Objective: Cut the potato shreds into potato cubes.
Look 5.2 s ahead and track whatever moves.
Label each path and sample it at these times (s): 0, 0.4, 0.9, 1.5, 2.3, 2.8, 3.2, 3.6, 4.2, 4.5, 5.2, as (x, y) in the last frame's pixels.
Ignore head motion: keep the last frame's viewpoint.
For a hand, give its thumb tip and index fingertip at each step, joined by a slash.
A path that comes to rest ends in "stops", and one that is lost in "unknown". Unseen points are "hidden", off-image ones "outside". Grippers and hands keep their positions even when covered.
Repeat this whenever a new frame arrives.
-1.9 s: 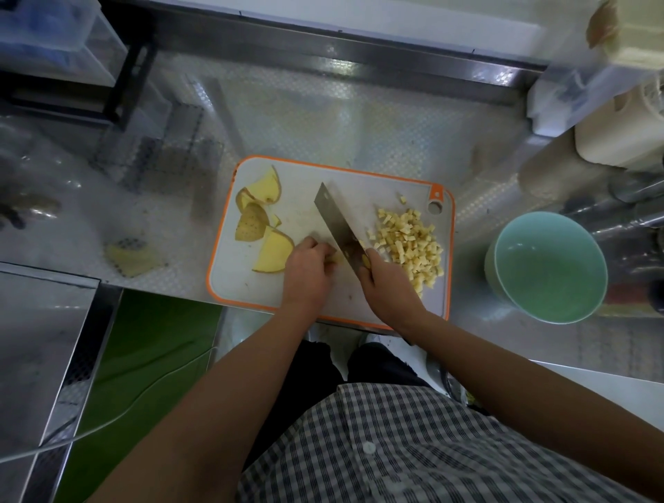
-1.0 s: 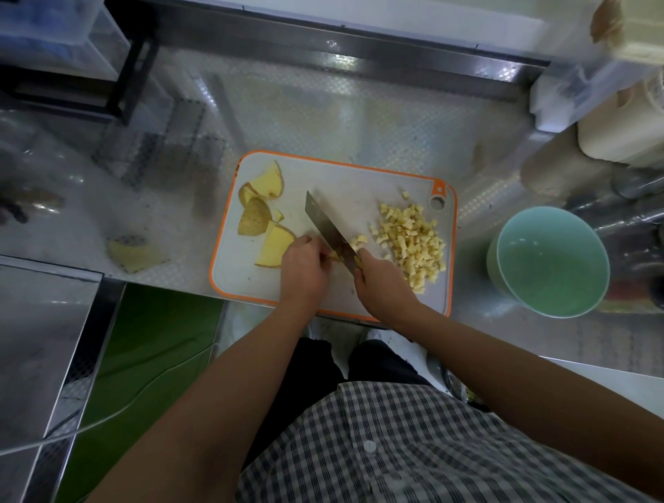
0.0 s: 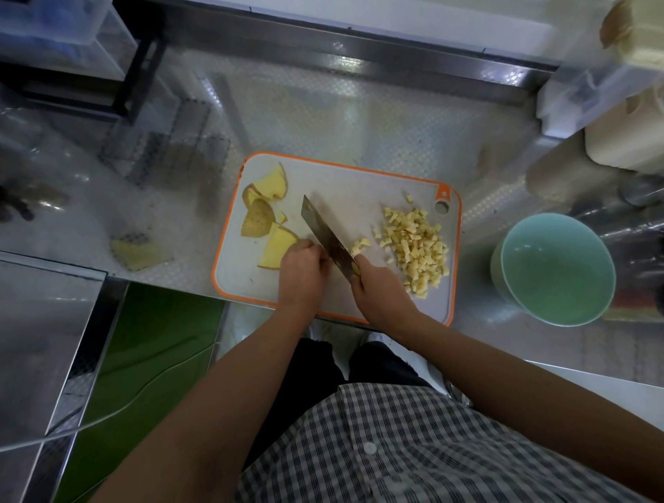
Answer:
cleaver with black handle: (330, 239) (348, 223) (370, 231) (377, 224) (331, 237) (299, 253) (319, 232) (364, 207) (349, 234) (351, 221) (338, 233)
bunch of potato strips: (325, 259) (326, 259) hidden hidden hidden hidden hidden (335, 258) stops
left hand: (319, 264)/(324, 263) (323, 262)/(321, 255) (314, 260)/(315, 255) (330, 234)/(334, 245) (320, 238)/(330, 258) (276, 229)/(285, 258) (300, 216)/(305, 242) (327, 256)/(336, 244) (335, 251)/(334, 248) stops
right hand: (356, 274)/(355, 269) (367, 256)/(367, 258) (384, 263)/(384, 261) (394, 261)/(396, 263) (365, 263)/(365, 251) (350, 240)/(345, 237) (340, 276)/(347, 252) (380, 243)/(385, 252) (377, 270)/(379, 267) (377, 262)/(375, 254) (365, 269)/(367, 266)

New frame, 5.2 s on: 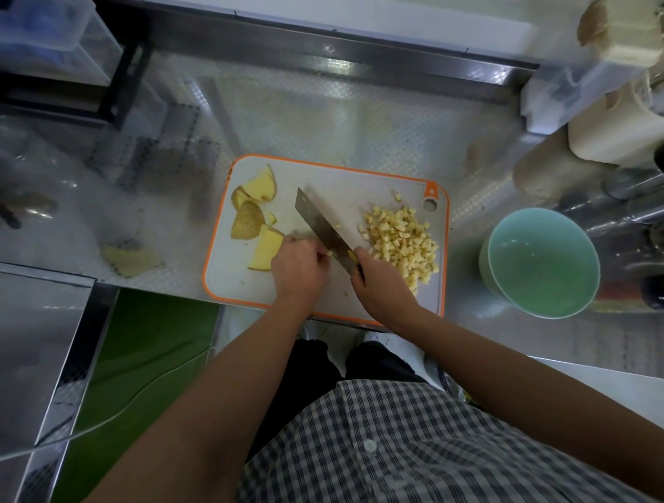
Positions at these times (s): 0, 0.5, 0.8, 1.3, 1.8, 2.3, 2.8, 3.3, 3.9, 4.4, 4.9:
cleaver with black handle: (327, 232) (325, 235) (344, 221) (326, 241) (347, 227) (341, 207) (323, 198) (344, 197) (331, 201) (318, 215) (361, 216)
large wedge-shaped potato slice: (265, 250) (265, 250) (265, 250) (265, 250) (278, 247) (276, 246) (263, 248) stops
left hand: (324, 251)/(325, 249) (318, 252)/(320, 255) (330, 257)/(328, 253) (299, 254)/(296, 250) (288, 262)/(270, 246) (270, 240)/(260, 229) (270, 212)/(269, 209) (321, 223)/(321, 219) (307, 225)/(308, 222) (291, 218)/(289, 211) (304, 237)/(305, 226)
right hand: (355, 268)/(357, 265) (355, 271)/(355, 268) (363, 258)/(365, 255) (348, 272)/(352, 274) (366, 260)/(368, 263) (356, 242)/(358, 245) (341, 230)/(350, 240) (359, 231)/(363, 240) (347, 240)/(348, 241) (336, 249)/(342, 256) (374, 250)/(377, 259)

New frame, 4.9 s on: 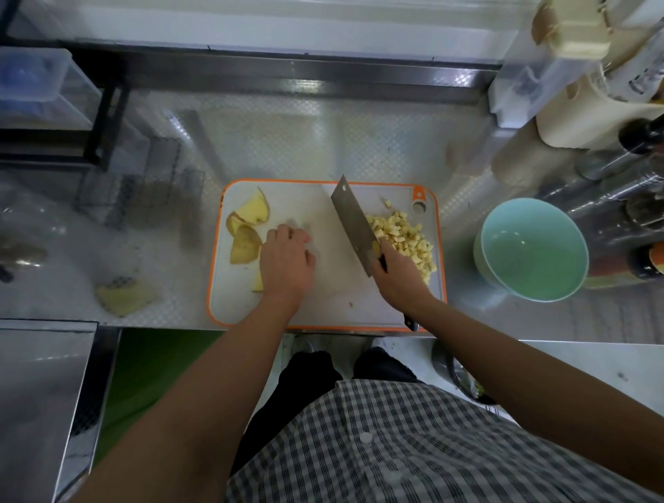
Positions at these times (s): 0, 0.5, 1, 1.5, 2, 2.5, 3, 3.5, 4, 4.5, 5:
cleaver with black handle: (356, 226) (368, 219) (353, 218) (351, 223) (364, 225) (343, 238) (354, 234) (353, 257) (352, 255) stops
large wedge-shaped potato slice: (258, 281) (258, 281) (258, 281) (258, 281) (268, 273) (277, 265) (337, 272) stops
left hand: (303, 253)/(302, 242) (335, 248)/(339, 217) (332, 256)/(335, 230) (333, 254)/(329, 245) (293, 277)/(272, 253) (295, 275)/(255, 262) (331, 284)/(326, 243) (335, 283)/(307, 250) (343, 277)/(309, 257) (330, 268)/(309, 260) (325, 269)/(306, 281)
right hand: (373, 258)/(377, 266) (383, 255)/(387, 262) (373, 254)/(375, 255) (370, 255)/(370, 255) (379, 256)/(382, 261) (371, 268)/(378, 277) (379, 266)/(388, 273) (386, 285)/(393, 291) (387, 272)/(387, 272) (381, 267)/(379, 270) (387, 268)/(380, 264)

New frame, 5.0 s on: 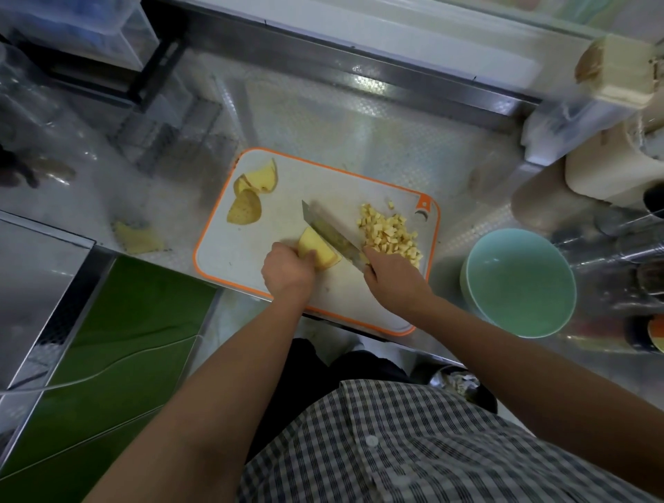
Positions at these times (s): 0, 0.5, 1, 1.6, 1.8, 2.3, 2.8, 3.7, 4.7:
cleaver with black handle: (335, 238) (335, 227) (323, 237) (313, 232) (321, 221) (317, 232) (304, 233) (306, 237) (299, 237)
left hand: (312, 249)/(292, 256) (314, 247)/(289, 248) (309, 250)/(297, 246) (305, 251)/(297, 245) (310, 251)/(297, 245) (310, 251)/(299, 244) (295, 252)/(299, 244) stops
right hand: (368, 262)/(364, 257) (368, 257)/(365, 255) (358, 259)/(357, 257) (347, 260)/(344, 256) (350, 249)/(348, 246) (348, 255)/(352, 259) (337, 259)/(335, 258) (338, 264)/(339, 264) (329, 266)/(331, 265)

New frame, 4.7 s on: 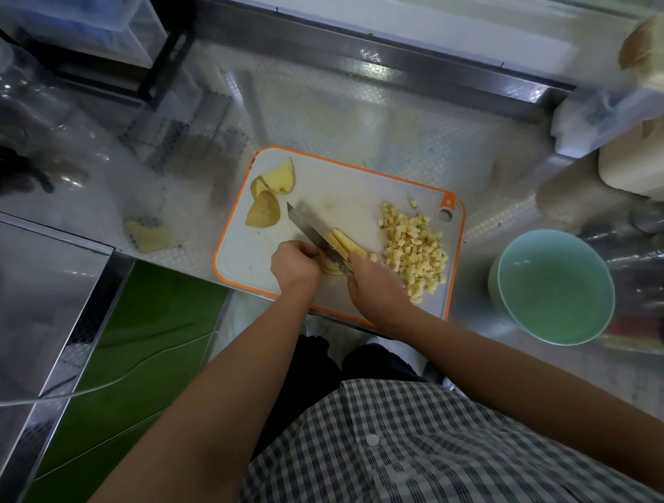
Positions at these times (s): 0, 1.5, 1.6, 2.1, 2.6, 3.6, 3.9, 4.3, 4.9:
cleaver with black handle: (321, 241) (349, 224) (349, 223) (353, 218) (368, 209) (350, 199) (347, 196) (349, 190) (365, 190)
left hand: (318, 257)/(317, 251) (326, 243)/(326, 237) (325, 240)/(327, 238) (334, 241)/(333, 236) (337, 217)/(338, 205) (339, 218)/(332, 202) (338, 217)/(334, 204) (337, 218)/(335, 206) (346, 236)/(341, 228)
right hand: (352, 270)/(353, 269) (373, 257)/(376, 264) (373, 257)/(377, 265) (375, 255)/(380, 264) (384, 242)/(385, 253) (375, 233)/(378, 238) (373, 229)/(376, 234) (370, 223)/(373, 228) (381, 225)/(385, 235)

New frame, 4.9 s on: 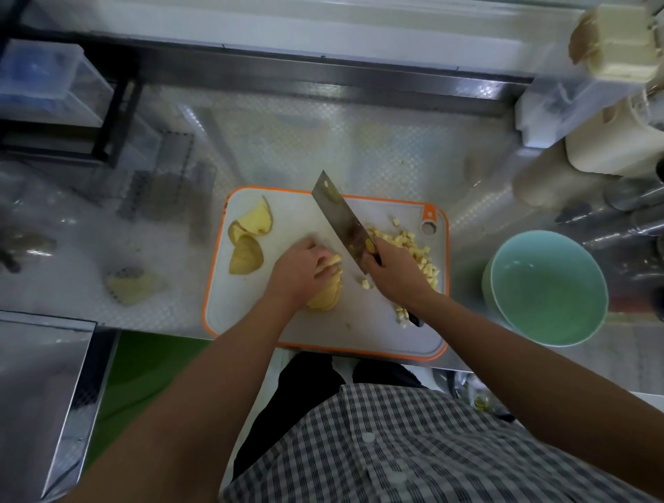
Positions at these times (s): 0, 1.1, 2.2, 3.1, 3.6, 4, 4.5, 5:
cleaver with black handle: (344, 220) (358, 244) (330, 251) (327, 251) (328, 253) (322, 261) (322, 258) (324, 254)
left hand: (334, 269)/(328, 260) (334, 308)/(317, 259) (332, 305)/(317, 261) (332, 307)/(312, 264) (333, 306)/(314, 265) (329, 304)/(311, 269) stops
right hand: (367, 253)/(373, 262) (375, 279)/(376, 285) (356, 285)/(357, 285) (353, 287)/(357, 287) (354, 288)/(360, 290) (353, 293)/(354, 294) (352, 290)/(356, 294) (349, 287)/(353, 292)

